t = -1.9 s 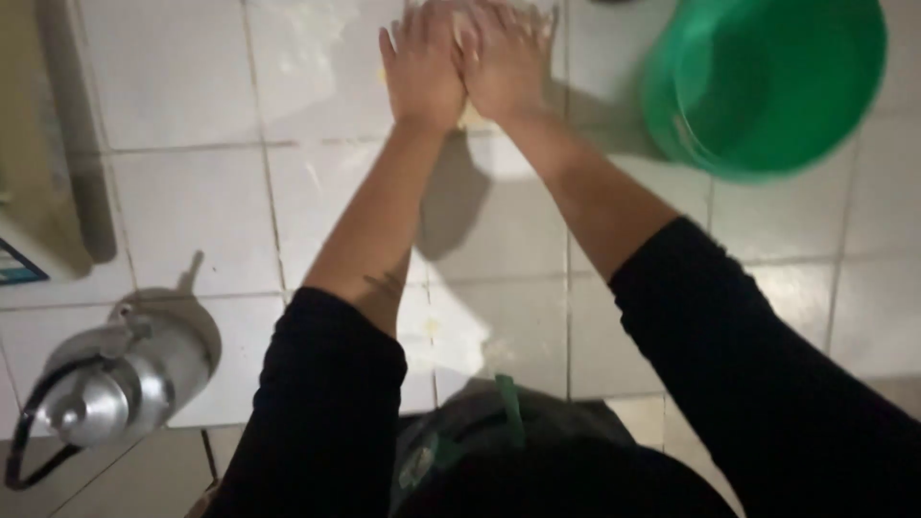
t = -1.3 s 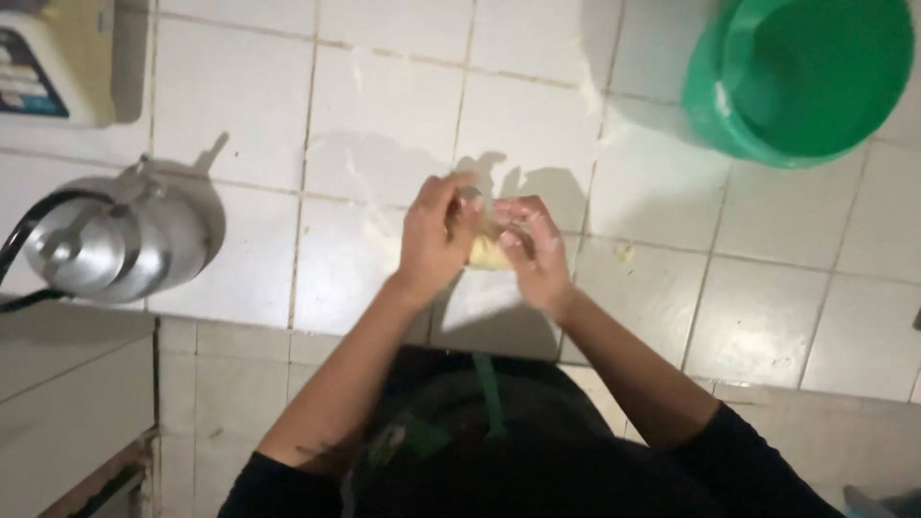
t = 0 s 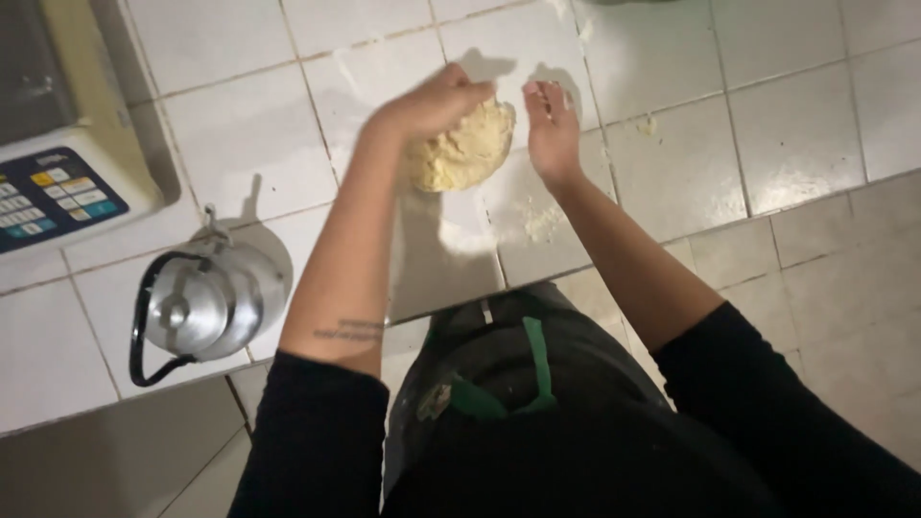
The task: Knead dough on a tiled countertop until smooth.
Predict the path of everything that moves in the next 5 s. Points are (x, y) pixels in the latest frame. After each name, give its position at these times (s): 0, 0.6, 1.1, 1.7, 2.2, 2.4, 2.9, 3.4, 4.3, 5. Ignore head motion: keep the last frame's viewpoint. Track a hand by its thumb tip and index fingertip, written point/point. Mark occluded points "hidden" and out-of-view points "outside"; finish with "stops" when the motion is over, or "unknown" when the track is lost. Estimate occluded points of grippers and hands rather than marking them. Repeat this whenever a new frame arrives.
pale yellow dough: (460, 145) (435, 160) (415, 172) (469, 229) (480, 120) (491, 137) (523, 193) (539, 176) (560, 204) (606, 201)
left hand: (490, 93)/(469, 86) (423, 180)/(431, 194) (374, 106)/(343, 72) (481, 219)/(477, 197) (490, 87)/(482, 33) (482, 153)/(474, 90) (523, 219)/(527, 164) (532, 170)/(506, 73) (588, 126)/(594, 97) (610, 221)/(617, 189)
right hand: (528, 91)/(520, 92) (435, 189)/(429, 182) (378, 100)/(400, 55) (483, 262)/(486, 220) (487, 88)/(516, 53) (493, 126)/(504, 85) (525, 146)/(517, 136) (562, 100)/(572, 84) (603, 116)/(645, 99) (607, 229)/(622, 199)

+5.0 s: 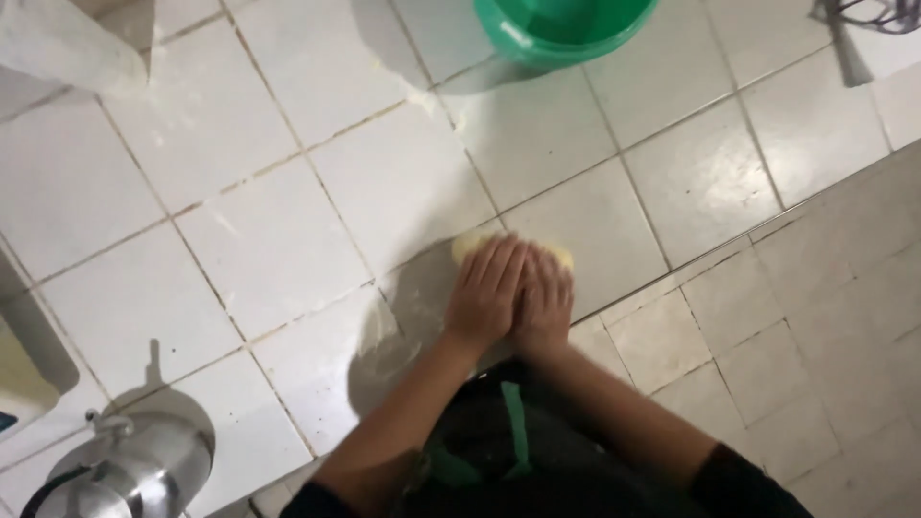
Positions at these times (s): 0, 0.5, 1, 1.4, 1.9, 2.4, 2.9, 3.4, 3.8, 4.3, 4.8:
pale yellow dough: (511, 259) (470, 173) (503, 298) (418, 338) (420, 269) (417, 258) (414, 247) (424, 289) (386, 215) (388, 167) (384, 225)
left hand: (520, 278)/(518, 245) (459, 109)/(441, 96) (508, 311)/(502, 278) (435, 341)/(395, 300) (371, 199)/(332, 163) (426, 272)/(417, 256) (372, 175)/(343, 145) (439, 315)/(410, 273) (392, 226)/(361, 175) (394, 214)/(330, 147) (365, 209)/(325, 217)
right hand: (519, 287)/(525, 254) (480, 117)/(502, 91) (534, 291)/(515, 271) (422, 322)/(406, 315) (364, 192)/(356, 153) (417, 268)/(408, 245) (375, 166)/(379, 126) (427, 327)/(424, 271) (375, 231)/(373, 174) (415, 102)/(406, 86) (357, 134)/(345, 177)

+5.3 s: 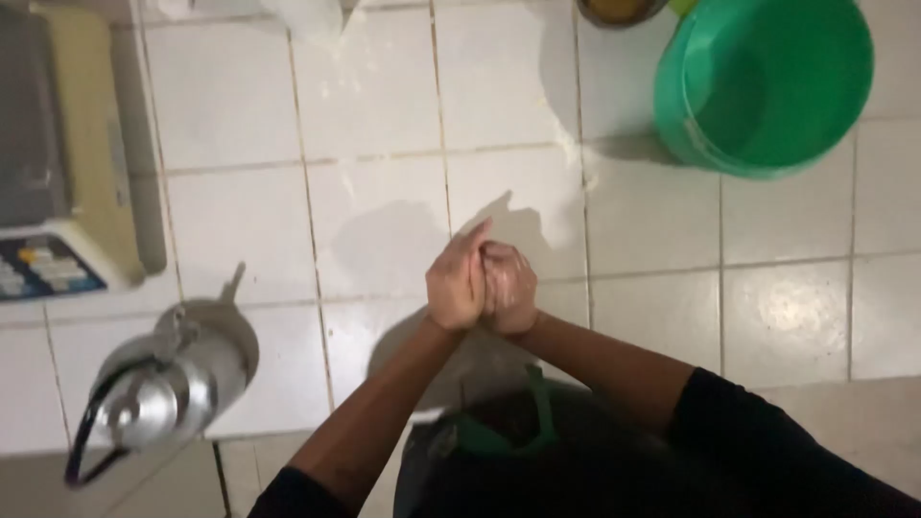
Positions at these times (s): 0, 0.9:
pale yellow dough: (515, 252) (540, 282)
left hand: (472, 250)/(485, 223) (512, 285)/(515, 248)
right hand: (479, 273)/(479, 264) (508, 299)/(518, 257)

